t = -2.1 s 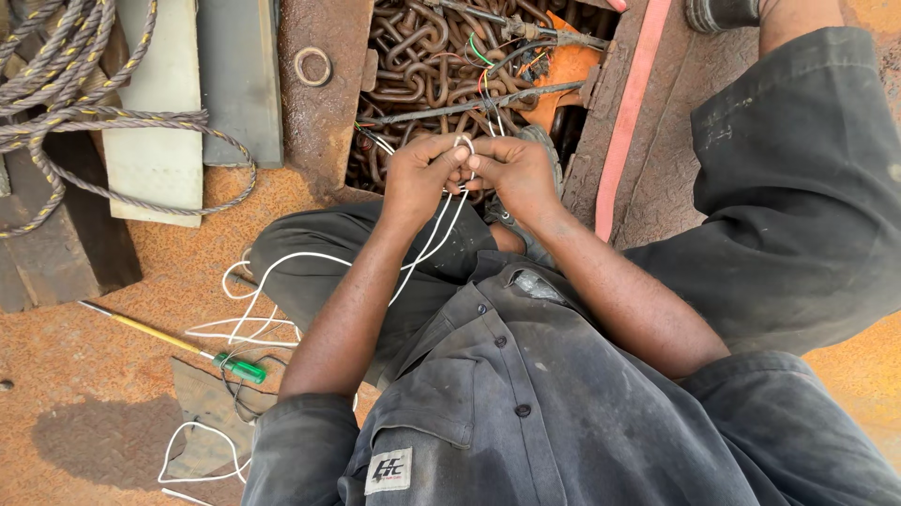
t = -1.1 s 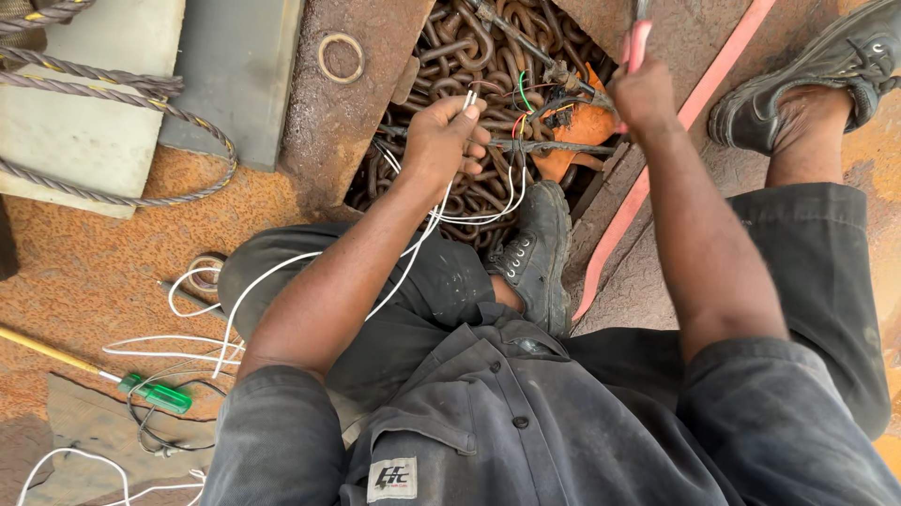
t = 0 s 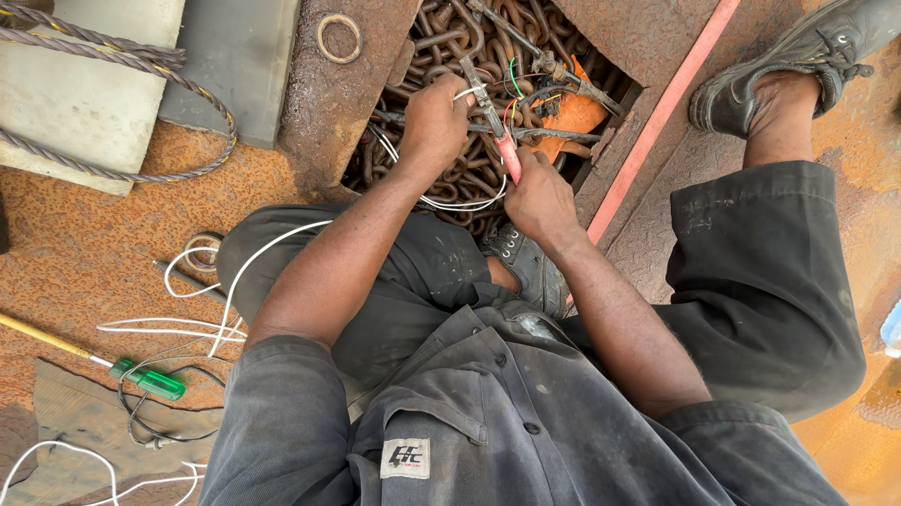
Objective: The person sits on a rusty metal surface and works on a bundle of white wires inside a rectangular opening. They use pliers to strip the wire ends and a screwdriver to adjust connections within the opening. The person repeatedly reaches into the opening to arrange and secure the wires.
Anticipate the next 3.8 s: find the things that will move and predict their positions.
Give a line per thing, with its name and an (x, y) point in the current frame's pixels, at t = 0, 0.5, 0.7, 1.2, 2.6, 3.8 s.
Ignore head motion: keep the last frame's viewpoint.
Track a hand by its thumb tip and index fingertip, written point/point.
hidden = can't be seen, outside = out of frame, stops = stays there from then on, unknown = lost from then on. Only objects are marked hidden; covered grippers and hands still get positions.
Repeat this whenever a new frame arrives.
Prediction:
pink-handled pliers: (503, 138) (514, 141) (497, 149) (504, 157) (511, 135) (515, 143)
bundle of long white wires: (321, 224) (382, 247) (333, 207) (334, 209) (340, 203) (345, 188)
left hand: (471, 97)/(470, 99) (478, 103)/(476, 117) (460, 94)/(458, 118) (459, 100)/(456, 122) (486, 110)/(464, 116) (474, 102)/(475, 103)
right hand: (519, 186)/(519, 165) (536, 185)/(532, 156) (496, 215)/(478, 194) (509, 222)/(478, 197) (496, 202)/(471, 162) (521, 189)/(514, 172)

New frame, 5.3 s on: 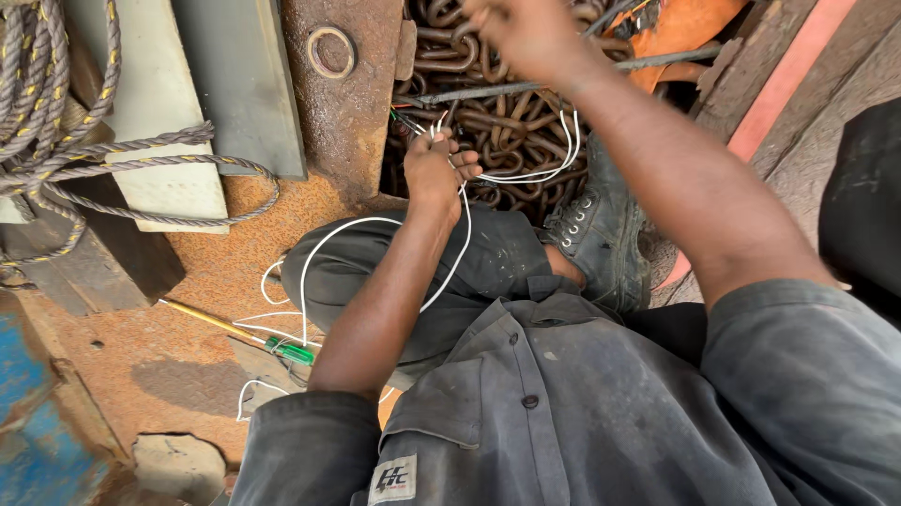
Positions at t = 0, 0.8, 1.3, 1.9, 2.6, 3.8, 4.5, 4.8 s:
bundle of long white wires: (463, 246) (470, 220) (482, 188) (431, 186) (430, 185) (432, 179) stops
left hand: (440, 136)/(451, 132) (433, 116)/(441, 111) (436, 87)/(442, 86) (441, 78)/(443, 78) (443, 77)/(440, 74) (445, 78)/(446, 79) (447, 78)/(447, 80) (449, 78)/(462, 80)

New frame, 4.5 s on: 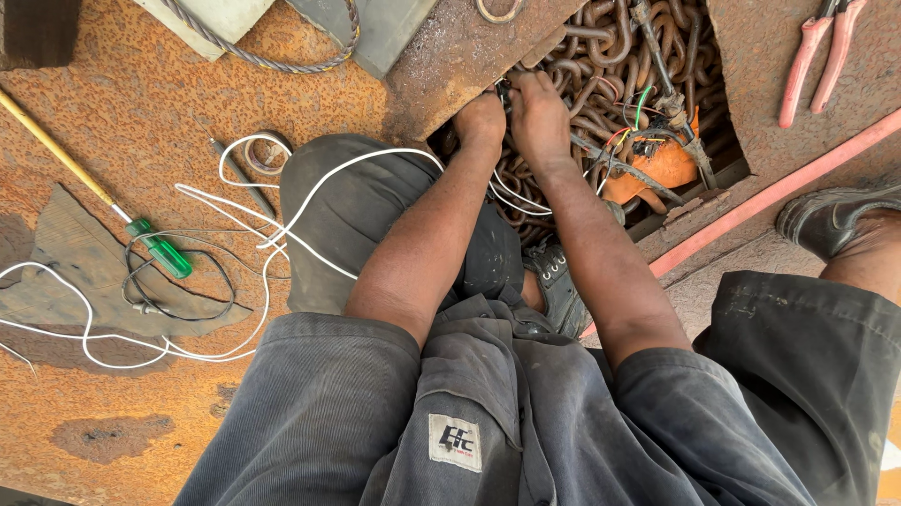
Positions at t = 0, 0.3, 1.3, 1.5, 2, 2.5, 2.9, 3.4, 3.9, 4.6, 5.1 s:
bundle of long white wires: (427, 156) (423, 154) (420, 154) (420, 156) (419, 158) (415, 161) (408, 167) (448, 205) (429, 196) (434, 199) (384, 159)
left hand: (491, 83)/(481, 83) (491, 83)/(492, 92) (487, 82)/(486, 88) (485, 82)/(476, 85) (483, 90)/(482, 87) (481, 91)/(481, 96) (484, 88)/(489, 102) (468, 99)/(469, 101) (459, 75)/(465, 81) (456, 97)/(453, 81) (475, 92)/(478, 87)
right hand: (511, 87)/(515, 72) (504, 71)/(496, 81) (509, 83)/(505, 85) (502, 86)/(508, 86) (499, 80)/(495, 84) (496, 79)/(492, 89) (494, 76)/(486, 82) (490, 64)/(492, 67) (478, 75)/(481, 73) (475, 77)/(482, 50) (500, 55)/(506, 42)

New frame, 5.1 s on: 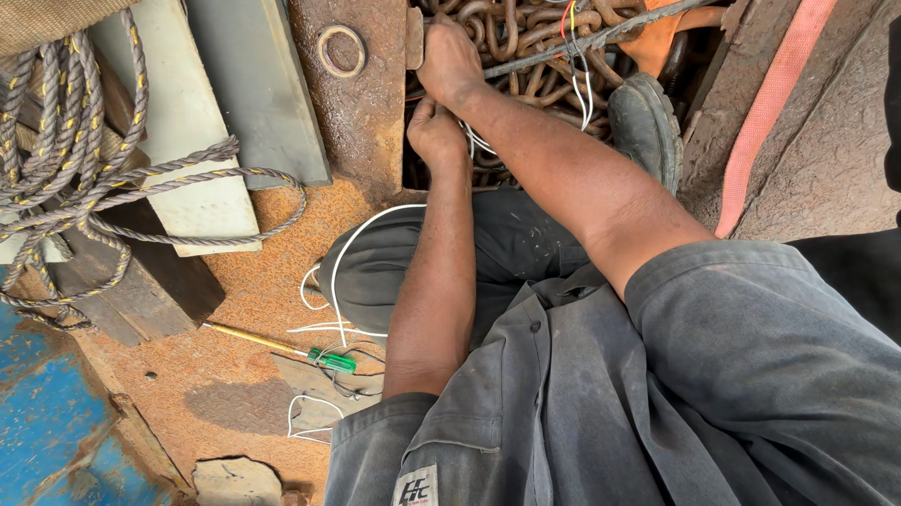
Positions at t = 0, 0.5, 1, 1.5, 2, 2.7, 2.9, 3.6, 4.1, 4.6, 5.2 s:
bundle of long white wires: (411, 205) (476, 198) (483, 203) (492, 193) (499, 183) (493, 183) (492, 182) (483, 183) stops
left hand: (437, 93)/(440, 85) (422, 77)/(429, 69) (419, 71)/(434, 65) (422, 55)/(433, 54) (430, 63)/(441, 58) (427, 63)/(434, 60) stops
right hand: (420, 53)/(418, 38) (407, 49)/(410, 55) (411, 52)/(415, 72) (432, 51)/(437, 51) (418, 43)/(430, 59) (437, 51)/(428, 37) (443, 61)/(440, 53) (419, 37)/(420, 51) (422, 42)/(425, 57) (427, 55)/(417, 42) (417, 56)/(420, 58)

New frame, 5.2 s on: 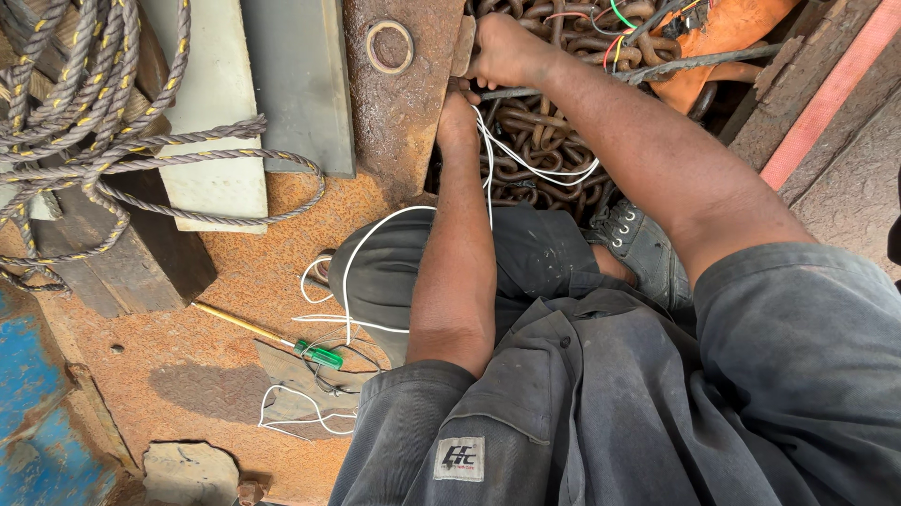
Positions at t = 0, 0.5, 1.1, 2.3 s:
right hand: (454, 58)/(455, 60) (456, 38)/(451, 61) (469, 55)/(462, 56) (464, 60)/(464, 48)

